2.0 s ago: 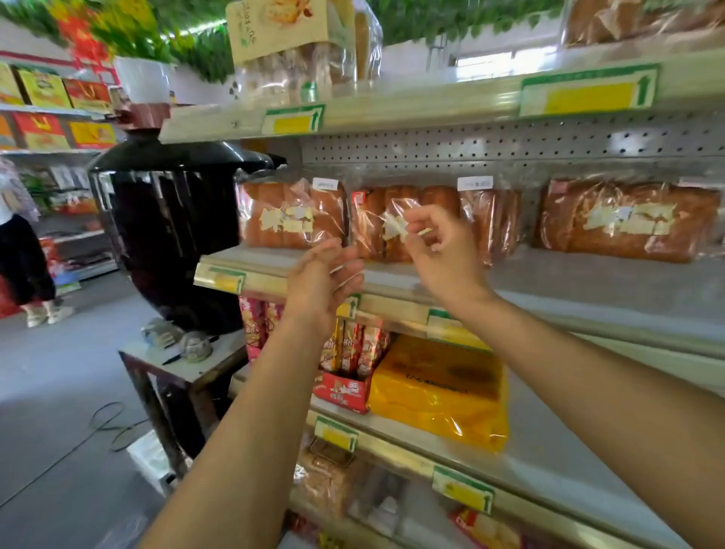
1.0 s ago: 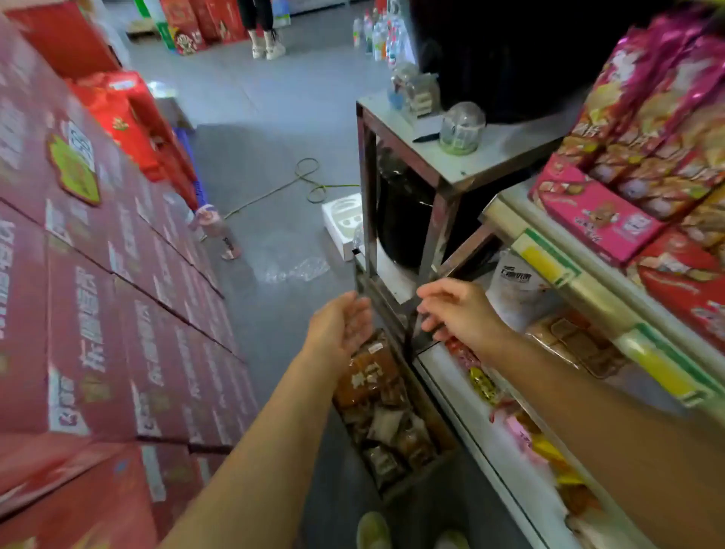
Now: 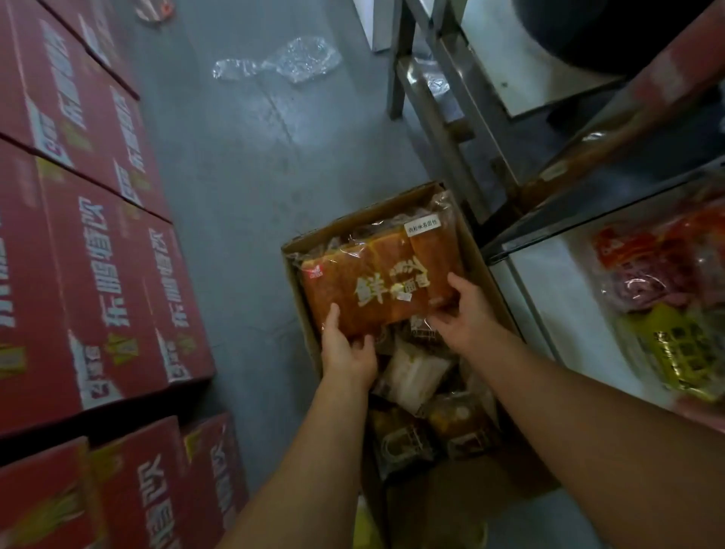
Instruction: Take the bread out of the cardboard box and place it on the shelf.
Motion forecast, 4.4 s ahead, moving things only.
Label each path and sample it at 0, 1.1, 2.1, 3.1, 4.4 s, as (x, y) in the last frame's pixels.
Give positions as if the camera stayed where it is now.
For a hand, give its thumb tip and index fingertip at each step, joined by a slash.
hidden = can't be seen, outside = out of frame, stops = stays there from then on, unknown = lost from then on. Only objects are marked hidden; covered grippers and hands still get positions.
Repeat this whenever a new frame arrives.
large clear-wrapped bread loaf: (379, 277) (381, 251) hidden hidden hidden
left hand: (344, 301)/(345, 319) (290, 261)/(318, 274) unknown
right hand: (439, 274)/(440, 284) (484, 247)/(467, 242) unknown

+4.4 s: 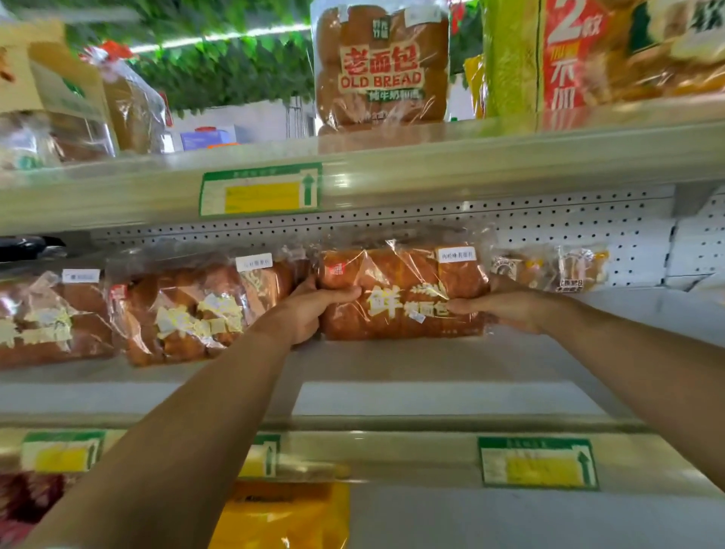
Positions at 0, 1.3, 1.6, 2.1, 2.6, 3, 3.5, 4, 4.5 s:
left hand: (365, 298)/(345, 276) (366, 301)/(324, 285) (316, 321)/(305, 304) (7, 480)/(5, 470) outside outside outside outside outside
right hand: (449, 312)/(451, 290) (460, 295)/(495, 266) (398, 307)/(400, 292) (98, 448)/(77, 468) outside outside outside outside outside

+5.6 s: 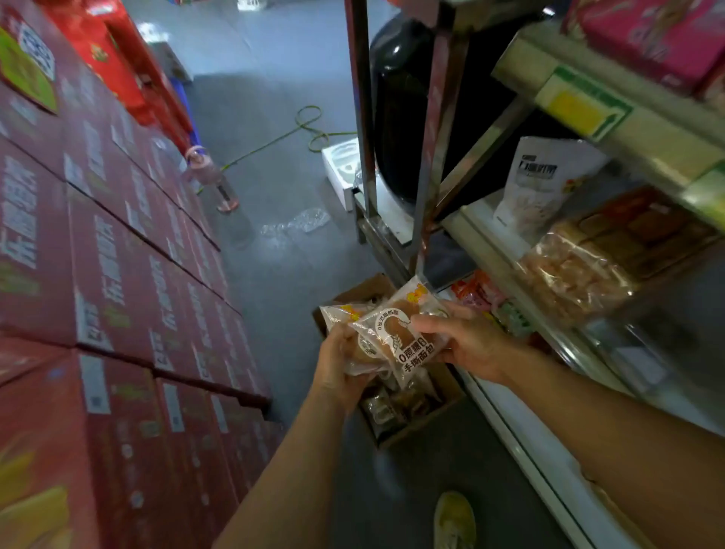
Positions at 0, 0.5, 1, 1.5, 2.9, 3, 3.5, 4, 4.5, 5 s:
small wrapped bread bun: (352, 334) (380, 328) outside hidden hidden hidden hidden hidden hidden hidden
small wrapped bread bun: (406, 329) (490, 384) hidden hidden hidden hidden hidden hidden hidden hidden
left hand: (360, 331)/(376, 324) (449, 397)/(436, 342) unknown
right hand: (412, 327)/(407, 316) (505, 385)/(512, 335) unknown

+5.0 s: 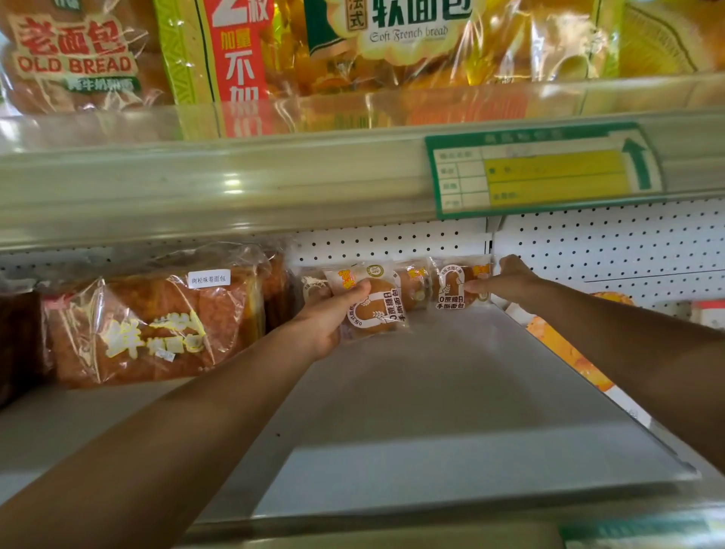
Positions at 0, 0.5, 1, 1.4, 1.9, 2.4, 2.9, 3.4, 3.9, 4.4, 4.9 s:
small wrapped bread bun: (369, 300) (371, 285) (352, 283) (355, 299) (332, 298) (331, 298) (343, 290) stops
left hand: (372, 287)/(368, 291) (362, 265)/(351, 265) (335, 259)/(331, 265) (278, 243)/(302, 263) (242, 278)/(247, 271) (223, 292)/(224, 280) (121, 320)/(131, 303) outside unknown
right hand: (467, 288)/(495, 272) (376, 262)/(373, 282) (347, 251)/(340, 273) (364, 292)/(366, 287) (334, 310)/(345, 303) (328, 294)/(362, 293) (218, 278)/(215, 295) outside outside outside outside

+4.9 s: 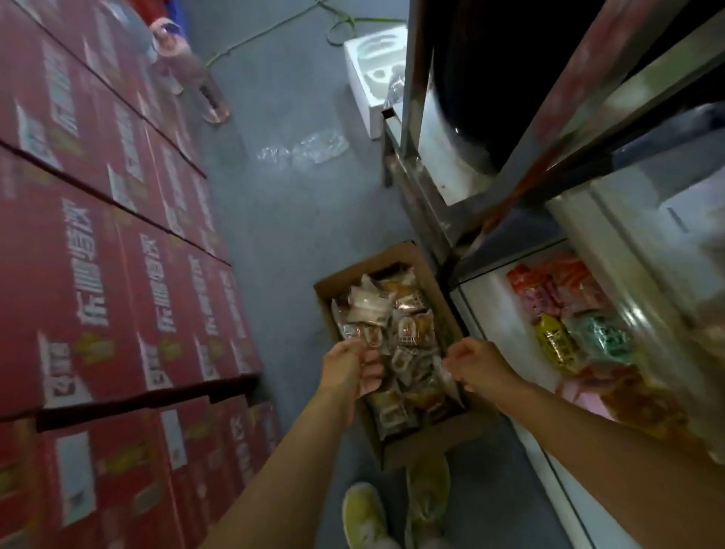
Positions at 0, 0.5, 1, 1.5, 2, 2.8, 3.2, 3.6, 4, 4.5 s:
small wrapped bread bun: (369, 306) (374, 304) (377, 315) (366, 342) (335, 315) hidden hidden hidden hidden hidden
small wrapped bread bun: (415, 331) (407, 327) (409, 338) (415, 346) (417, 303) hidden hidden hidden hidden hidden
left hand: (363, 349)/(372, 345) (372, 316)/(370, 293) (376, 325)/(374, 294) (385, 346)/(361, 335) (365, 308)/(352, 309) unknown
right hand: (442, 363)/(445, 356) (409, 331)/(409, 314) (413, 344)/(419, 330) (403, 346)/(410, 348) (412, 293)/(408, 299) unknown

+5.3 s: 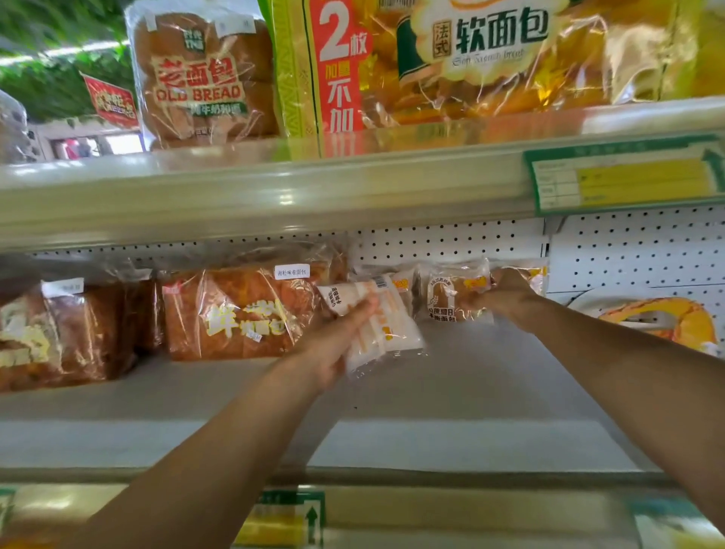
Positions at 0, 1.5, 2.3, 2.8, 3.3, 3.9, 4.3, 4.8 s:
small wrapped bread bun: (373, 320) (443, 305) (523, 287) (541, 289) (541, 288) (537, 293) (522, 312) hidden
small wrapped bread bun: (455, 293) hidden (447, 306) (465, 292) (462, 292) (464, 300) (453, 305) hidden
left hand: (381, 300)/(378, 304) (402, 288)/(402, 296) (478, 274)/(458, 264) (463, 313)/(451, 255) (469, 305)/(450, 259) (477, 284)/(455, 268) (326, 308)/(332, 298) outside
right hand: (458, 307)/(484, 285) (450, 300)/(441, 289) (520, 291)/(517, 283) (542, 301)/(549, 293) (538, 304)/(547, 289) (533, 274)/(545, 252) (373, 303)/(363, 306) outside

